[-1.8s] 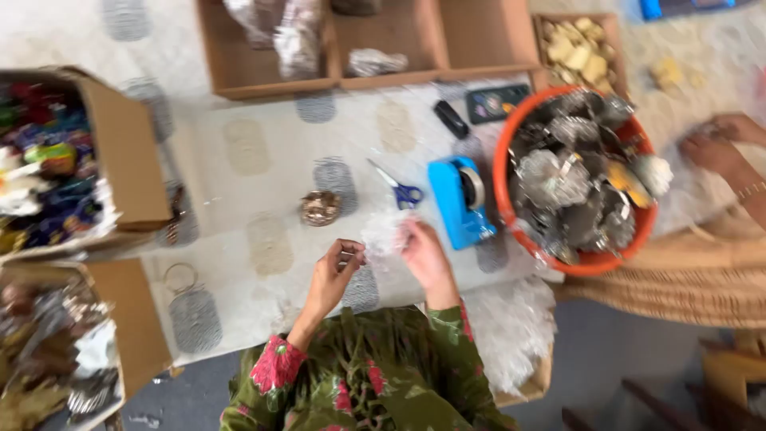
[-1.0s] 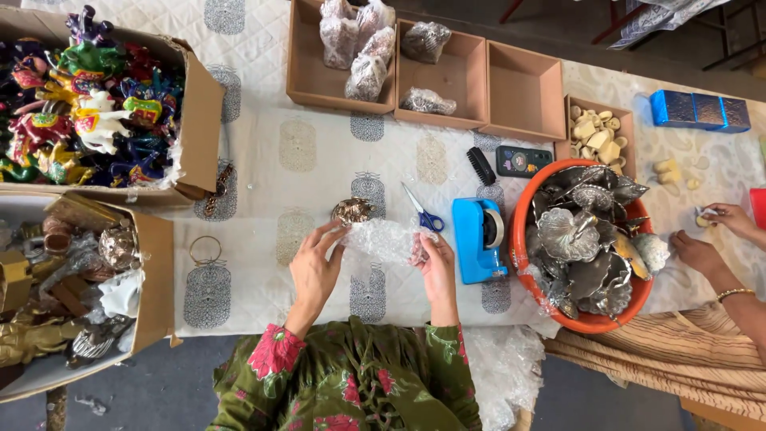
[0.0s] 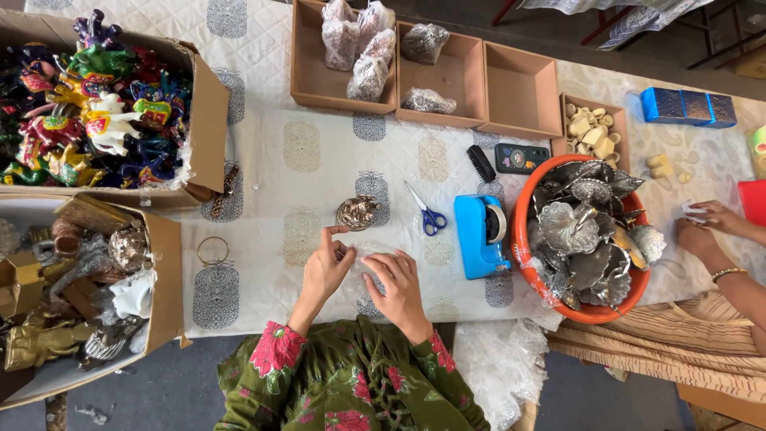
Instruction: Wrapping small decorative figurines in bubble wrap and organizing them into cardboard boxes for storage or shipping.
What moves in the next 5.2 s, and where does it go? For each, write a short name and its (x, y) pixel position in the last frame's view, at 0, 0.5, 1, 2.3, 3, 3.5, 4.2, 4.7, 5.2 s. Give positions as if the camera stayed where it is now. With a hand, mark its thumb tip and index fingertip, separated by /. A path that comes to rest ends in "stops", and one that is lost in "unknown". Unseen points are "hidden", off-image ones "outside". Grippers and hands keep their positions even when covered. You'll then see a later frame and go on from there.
clear bubble wrap sheet: (365, 266) (362, 273) (357, 267) (386, 256) (401, 263) (399, 251) (378, 253) (371, 238) (369, 251)
left hand: (353, 250)/(342, 230) (352, 249)/(349, 238) (349, 251)/(335, 232) (343, 246)/(343, 246) (310, 230)/(303, 222) (409, 290)/(390, 257) (360, 253)/(365, 244) (355, 248)/(349, 241) (355, 249)/(353, 242)
right hand: (366, 274)/(367, 262) (375, 277)/(370, 268) (369, 274)/(379, 268) (416, 246)/(414, 239) (427, 238)/(425, 232) (412, 234)/(408, 234) (394, 253)/(392, 224) (361, 268)/(373, 258) (393, 258)/(396, 255)

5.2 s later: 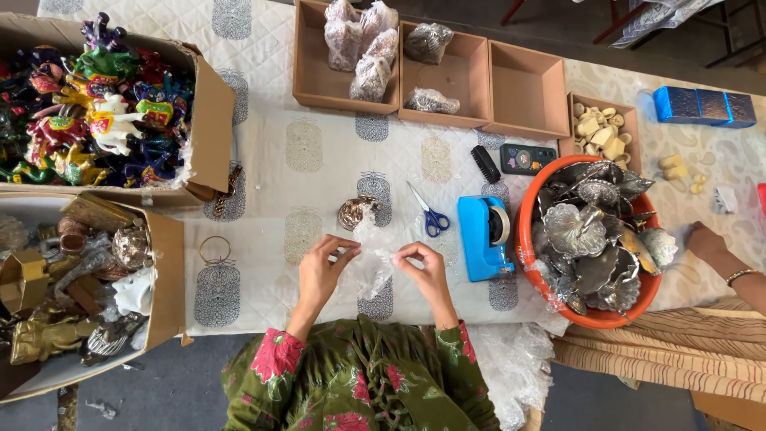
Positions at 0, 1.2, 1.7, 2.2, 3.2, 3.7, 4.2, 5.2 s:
clear bubble wrap sheet: (371, 254) (390, 296) (387, 293) (388, 293) (409, 269) (430, 275) stops
left hand: (357, 251)/(355, 245) (368, 248)/(364, 233) (372, 249)/(370, 247) (380, 261)/(378, 256) (367, 250)/(365, 251) (205, 244)/(197, 244) (130, 272)/(121, 273) (146, 165)/(121, 146)
right hand: (396, 261)/(399, 258) (400, 253)/(402, 252) (386, 255)/(387, 251) (392, 245)/(391, 244) (419, 225)/(421, 226) (427, 243)/(430, 240) stops

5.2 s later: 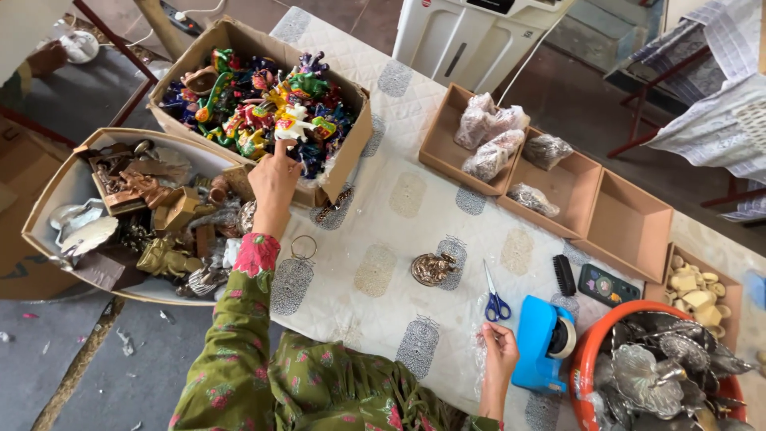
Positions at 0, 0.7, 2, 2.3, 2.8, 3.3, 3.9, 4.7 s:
clear bubble wrap sheet: (481, 357) (480, 359) (467, 343) (441, 343) (442, 341) (445, 333) (426, 322) (430, 325)
left hand: (300, 165)/(292, 145) (284, 178)/(269, 165) (451, 321)/(457, 302) (443, 314)/(445, 305) (432, 304)/(433, 300) (423, 291)/(418, 282) (400, 264)/(395, 257) (389, 261)/(381, 255)
right hand: (486, 326)/(489, 323) (490, 329)/(491, 327) (474, 304)/(476, 297) (463, 315)/(483, 292) (484, 318)/(480, 314) (485, 325)/(482, 321) (469, 347)/(471, 339) (495, 315)/(493, 315)

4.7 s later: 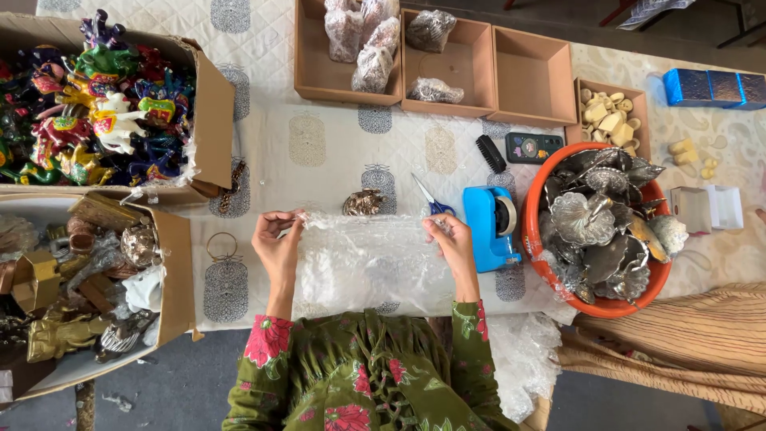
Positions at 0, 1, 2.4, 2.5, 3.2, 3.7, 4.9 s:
clear bubble wrap sheet: (369, 260) (345, 256) (369, 262) (368, 260) (370, 250) (366, 239) (367, 238)
small bronze figurine: (363, 205) (363, 205) (363, 205) (363, 205) (379, 199) (382, 230) (372, 243)
left hand: (300, 218)/(289, 216) (321, 238)/(317, 232) (331, 250)/(328, 249) (326, 252)/(320, 251) (345, 261)/(350, 256) (362, 263)/(352, 241) (348, 262)/(332, 219)
right hand: (427, 222)/(426, 223) (355, 266)/(354, 263) (404, 249)/(407, 231) (403, 245)/(407, 225) (378, 203)/(389, 196) (391, 227)/(380, 226) (370, 248)/(381, 242)

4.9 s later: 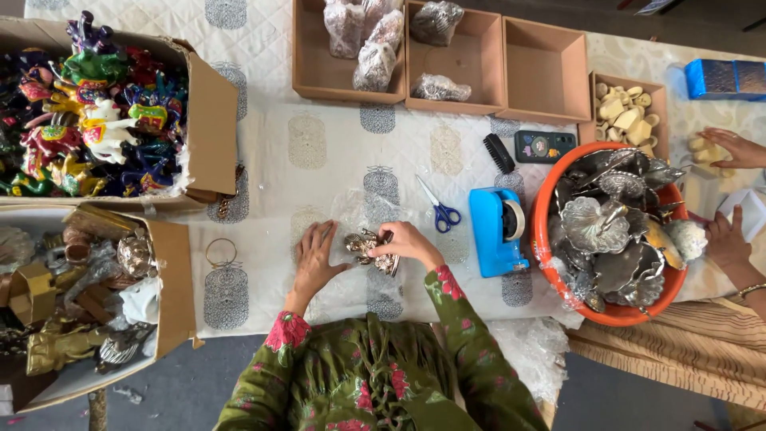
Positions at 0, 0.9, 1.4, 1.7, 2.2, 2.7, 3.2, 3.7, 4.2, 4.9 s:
clear bubble wrap sheet: (369, 239) (369, 239) (373, 253) (378, 258) (382, 259) (389, 245) (381, 249) (392, 246) (397, 245) (399, 242)
small bronze figurine: (372, 249) (376, 243) (374, 255) (382, 257) (387, 253) stops
left hand: (348, 266)/(332, 223) (352, 306)/(351, 285) (348, 300)/(352, 285) (346, 296)/(349, 288) (351, 296)/(350, 288) (360, 250)/(365, 235) (344, 255)/(350, 246) (402, 294)/(396, 266) (395, 264)/(392, 258) (410, 275)/(406, 260)
right hand: (371, 254)/(382, 246) (381, 265)/(385, 224) (386, 250)/(387, 243) (401, 247)/(402, 248) (408, 243)/(421, 233) (402, 270)/(405, 266) (410, 276)/(414, 260) (418, 272)/(425, 268) (410, 281)/(422, 262) (414, 268)/(416, 266)

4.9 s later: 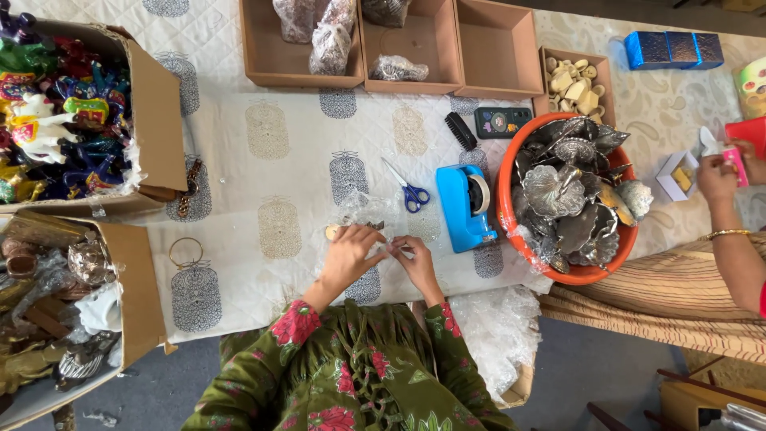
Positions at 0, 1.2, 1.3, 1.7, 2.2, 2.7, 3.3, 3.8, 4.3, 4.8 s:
clear bubble wrap sheet: (371, 223) (371, 223) (372, 224) (367, 223) (357, 225) (352, 233) (356, 223) (371, 219) (355, 218) (345, 229)
left hand: (385, 253)/(379, 239) (378, 250)/(378, 245) (379, 248)/(379, 243) (375, 236)/(374, 218) (330, 232)/(328, 220) (337, 208)/(333, 210) (318, 196)/(319, 192) (369, 197)/(360, 198) (316, 182)/(306, 173) (279, 234)/(268, 225)
right hand: (389, 248)/(391, 246) (405, 239)/(401, 237) (406, 240)/(403, 235) (380, 241)/(380, 230) (381, 225)/(383, 220) (343, 278)/(338, 272) (346, 262)/(352, 228) (345, 261)/(350, 229) (352, 260)/(352, 227) (339, 264)/(335, 235)

